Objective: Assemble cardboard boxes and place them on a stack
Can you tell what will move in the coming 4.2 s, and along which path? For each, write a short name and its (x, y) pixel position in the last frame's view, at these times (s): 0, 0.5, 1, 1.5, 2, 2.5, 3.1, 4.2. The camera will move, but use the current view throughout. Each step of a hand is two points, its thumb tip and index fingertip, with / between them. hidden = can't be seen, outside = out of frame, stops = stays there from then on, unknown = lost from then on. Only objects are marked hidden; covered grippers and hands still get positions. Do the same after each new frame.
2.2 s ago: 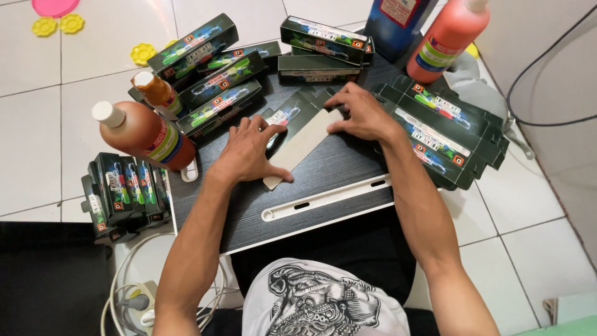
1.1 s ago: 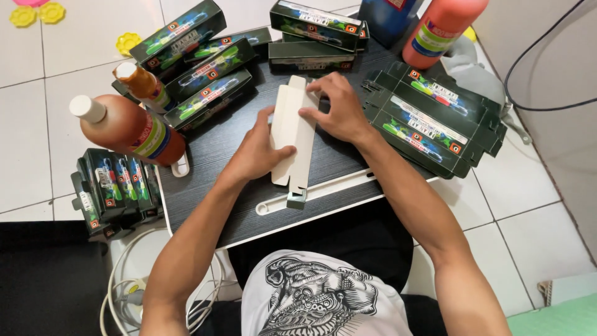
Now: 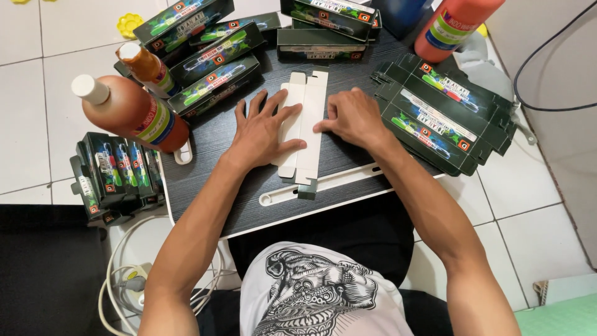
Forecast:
unfolded cardboard box blank, dark printed outside and white inside: (302, 129) (303, 129) (303, 130) (303, 131) (298, 129) (297, 114) (299, 109) (308, 111)
left hand: (305, 144)/(299, 108) (306, 144)/(299, 109) (307, 147)/(300, 109) (305, 152)/(300, 111) (303, 123)/(273, 73) (291, 105)/(270, 69) (269, 105)/(250, 74) (291, 111)/(293, 96)
right hand: (317, 130)/(334, 124) (311, 176)/(330, 156) (313, 142)/(332, 120) (315, 96)/(344, 95) (315, 83)/(340, 93) (319, 66)/(325, 66) (322, 78)/(322, 55) (333, 66)/(336, 75)

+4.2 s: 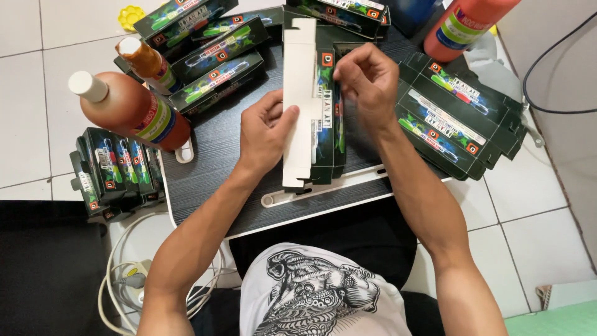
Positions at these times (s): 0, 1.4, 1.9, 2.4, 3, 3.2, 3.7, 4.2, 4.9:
unfolded cardboard box blank, dark printed outside and white inside: (313, 107) (313, 126) (313, 126) (312, 124) (314, 125) (315, 125) (322, 122) (326, 124) (322, 136)
left hand: (297, 108)/(299, 92) (296, 115)/(292, 114) (295, 98)/(269, 108) (291, 146)/(265, 144) (290, 164)/(266, 153) (314, 127)/(287, 109) (294, 99)/(283, 87) (280, 95)/(275, 82) (282, 104)/(284, 99)
right hand: (341, 62)/(343, 72) (297, 97)/(289, 82) (297, 96)/(290, 83) (298, 95)/(290, 84) (297, 95)/(290, 84) (307, 84)/(303, 60) (303, 93)/(313, 56) (333, 74)/(342, 61) (299, 116)/(293, 98)

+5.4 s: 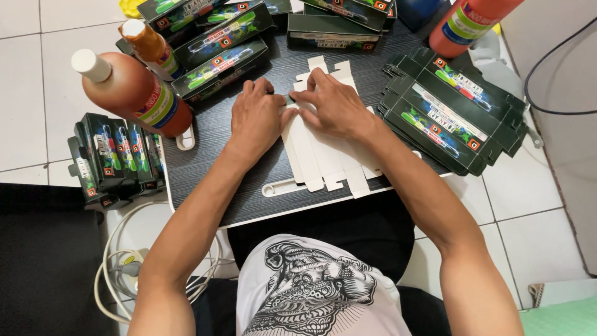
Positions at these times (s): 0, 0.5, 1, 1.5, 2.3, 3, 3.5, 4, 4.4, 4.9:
left hand: (293, 112)/(283, 106) (286, 100)/(282, 98) (287, 95)/(283, 86) (290, 99)/(288, 96) (290, 90)/(285, 94) (290, 91)/(284, 83) (265, 78)/(276, 75) (290, 90)/(287, 88) (288, 90)/(284, 91) (288, 94)/(286, 96)
right hand: (302, 111)/(295, 100) (300, 114)/(294, 86) (296, 116)/(293, 78) (296, 114)/(294, 74) (298, 106)/(295, 80) (299, 90)/(301, 95) (316, 71)/(363, 24) (316, 73)/(332, 39) (315, 73)/(326, 42) (315, 75)/(328, 44)

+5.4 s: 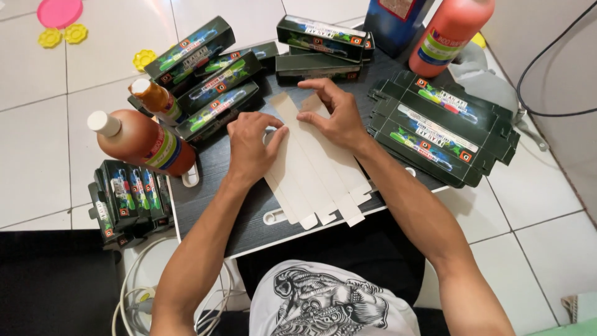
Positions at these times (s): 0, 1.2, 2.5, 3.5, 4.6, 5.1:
unfolded cardboard box blank, dark printed outside and white inside: (310, 163) (306, 160) stops
left hand: (284, 128)/(280, 129) (274, 130)/(268, 133) (273, 127)/(248, 94) (275, 124)/(276, 111) (291, 119)/(289, 114) (288, 117)/(284, 119)
right hand: (297, 114)/(300, 81) (296, 115)/(300, 91) (290, 117)/(301, 84) (297, 107)/(303, 85) (299, 104)/(308, 95) (291, 118)/(302, 97)

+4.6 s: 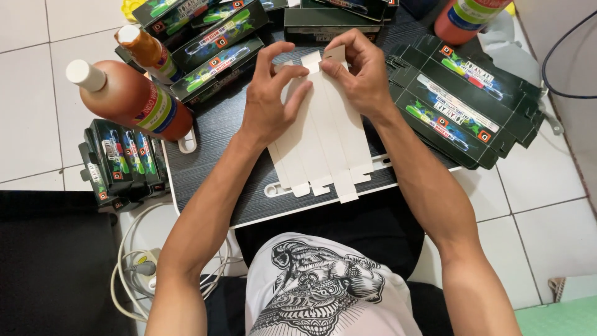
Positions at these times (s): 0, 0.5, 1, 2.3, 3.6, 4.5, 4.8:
left hand: (307, 81)/(305, 74) (304, 78)/(299, 80) (302, 80)/(299, 82) (299, 85)/(296, 78) (297, 89)/(287, 67) (302, 80)/(297, 79) (301, 79)/(295, 81)
right hand: (318, 62)/(328, 53) (307, 79)/(322, 55) (309, 78)/(317, 67) (309, 72)/(310, 67) (305, 85)/(309, 60) (308, 67)/(312, 58) (306, 75)/(310, 66)

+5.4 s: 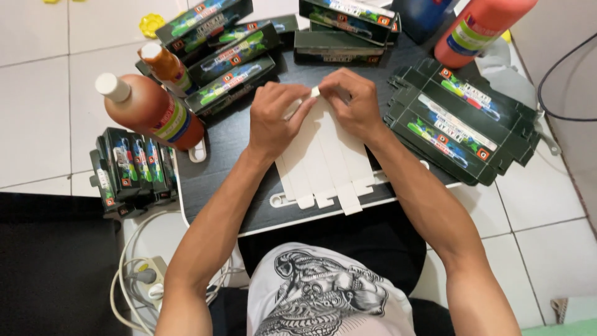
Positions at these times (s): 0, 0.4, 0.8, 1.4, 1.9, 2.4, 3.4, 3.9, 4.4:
left hand: (314, 99)/(310, 91) (305, 93)/(308, 97) (296, 86)/(300, 82) (297, 95)/(311, 88) (304, 90)/(301, 93) (321, 99)/(309, 88) (306, 85)/(301, 77) (308, 89)/(301, 94) (307, 92)/(300, 98)
right hand: (321, 88)/(316, 90) (317, 85)/(314, 84) (312, 93)/(320, 74) (330, 83)/(324, 80) (320, 87)/(323, 82) (322, 86)/(327, 79) (319, 92)/(320, 73) (317, 86)/(319, 75) (319, 88)/(324, 83)

